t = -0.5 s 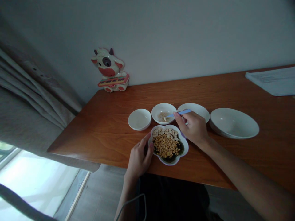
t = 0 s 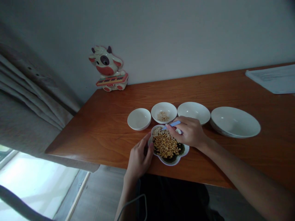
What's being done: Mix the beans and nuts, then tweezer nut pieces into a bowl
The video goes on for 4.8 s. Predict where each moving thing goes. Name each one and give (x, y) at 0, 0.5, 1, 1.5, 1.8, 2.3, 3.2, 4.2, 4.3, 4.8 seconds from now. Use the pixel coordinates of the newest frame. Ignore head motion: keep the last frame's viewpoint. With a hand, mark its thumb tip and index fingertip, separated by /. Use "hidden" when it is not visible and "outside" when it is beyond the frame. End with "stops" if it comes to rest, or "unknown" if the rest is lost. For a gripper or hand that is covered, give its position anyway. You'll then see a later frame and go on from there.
light blue tweezers: (171, 125) (168, 128) (169, 127) (174, 122) (178, 117) (178, 116) (173, 120) (163, 134) stops
right hand: (168, 127)/(173, 131) (166, 129)/(173, 134) (166, 129)/(172, 134) (171, 123)/(175, 129) (174, 119)/(177, 124) (174, 117)/(179, 124) (170, 122)/(175, 128) (162, 138)/(157, 136) stops

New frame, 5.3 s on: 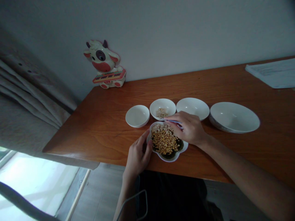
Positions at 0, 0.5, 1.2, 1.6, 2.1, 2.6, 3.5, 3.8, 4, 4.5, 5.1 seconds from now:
light blue tweezers: (172, 121) (175, 115) (163, 132) (162, 133) (162, 132) (163, 130) (166, 124) (165, 125) (165, 125) (164, 126) (177, 113)
right hand: (168, 123)/(165, 120) (171, 117)/(168, 114) (161, 133)/(157, 130) (160, 134)/(158, 130) (160, 134)/(158, 131) (161, 132)/(159, 130) (164, 127)/(164, 127) (163, 127)/(164, 128) (162, 128)/(164, 128) (162, 128)/(164, 130) (173, 115)/(173, 116)

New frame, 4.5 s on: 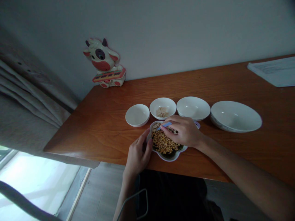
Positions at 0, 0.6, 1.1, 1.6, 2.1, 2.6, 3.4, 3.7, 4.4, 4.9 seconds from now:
light blue tweezers: (165, 125) (178, 112) (171, 117) (163, 128) (164, 125) (165, 126) (164, 127) stops
right hand: (162, 127)/(164, 130) (173, 114)/(174, 116) (168, 120)/(168, 121) (161, 131)/(159, 128) (163, 128)/(164, 130) (162, 129)/(165, 131) (161, 129)/(162, 129) (161, 129)/(160, 129) stops

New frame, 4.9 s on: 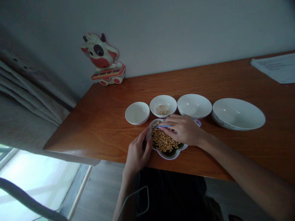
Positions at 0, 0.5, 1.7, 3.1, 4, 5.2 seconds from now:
light blue tweezers: (163, 126) (170, 119) (166, 123) (168, 122) (171, 117) (164, 125)
right hand: (161, 128)/(160, 127) (167, 121)/(166, 120) (163, 125)/(164, 125) (165, 123)/(162, 123) (168, 120)/(166, 119) (162, 127)/(160, 126)

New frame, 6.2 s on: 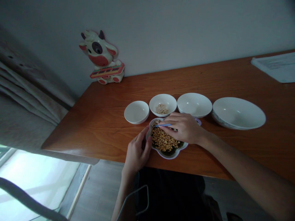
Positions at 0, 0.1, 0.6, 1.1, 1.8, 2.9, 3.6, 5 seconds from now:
light blue tweezers: (163, 125) (163, 125) (162, 125) (163, 125) (174, 115) (168, 121) (167, 120) (176, 109)
right hand: (162, 127)/(158, 126) (162, 127)/(157, 125) (161, 127)/(157, 124) (161, 127)/(157, 125) (169, 117)/(166, 115) (165, 123)/(166, 123) (164, 122)/(165, 123) (173, 112)/(173, 113)

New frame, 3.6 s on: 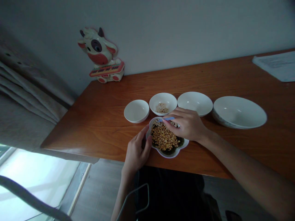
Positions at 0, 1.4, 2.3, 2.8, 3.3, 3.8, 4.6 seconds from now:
light blue tweezers: (167, 119) (176, 108) (170, 116) stops
right hand: (164, 121)/(165, 122) (174, 111)/(173, 112) (167, 119)/(168, 119) (167, 120)/(170, 123) stops

